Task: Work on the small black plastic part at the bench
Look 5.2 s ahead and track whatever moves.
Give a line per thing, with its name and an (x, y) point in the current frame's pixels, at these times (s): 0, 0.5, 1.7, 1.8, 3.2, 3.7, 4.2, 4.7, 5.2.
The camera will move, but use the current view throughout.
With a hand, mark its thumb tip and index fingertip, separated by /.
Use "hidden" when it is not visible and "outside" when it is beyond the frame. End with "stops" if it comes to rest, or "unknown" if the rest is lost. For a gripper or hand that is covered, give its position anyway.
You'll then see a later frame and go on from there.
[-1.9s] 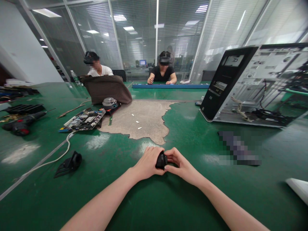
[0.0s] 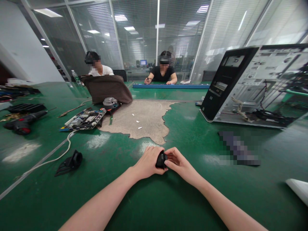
left hand: (165, 170)/(166, 153) (165, 170)/(165, 153) (165, 170)/(166, 152) (165, 170)/(166, 152) (165, 170)/(165, 153) (164, 170)/(164, 153) (166, 173)/(166, 151) (162, 166)/(165, 150) (162, 163)/(164, 153)

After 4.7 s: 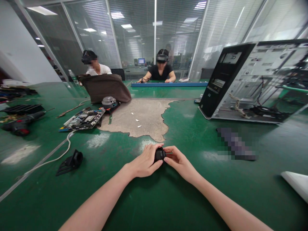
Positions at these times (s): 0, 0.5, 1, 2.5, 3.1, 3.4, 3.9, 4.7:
left hand: (162, 162)/(165, 147) (162, 160)/(164, 150) (165, 157)/(164, 147) (155, 147)/(160, 151) (165, 161)/(159, 145) (165, 176)/(161, 147) (164, 171)/(162, 150) (163, 169)/(162, 151)
right hand: (165, 159)/(164, 152) (166, 161)/(164, 152) (166, 159)/(165, 154) (160, 163)/(161, 154) (162, 161)/(161, 153) (161, 163)/(163, 156) (162, 159)/(162, 154) (162, 162)/(161, 157)

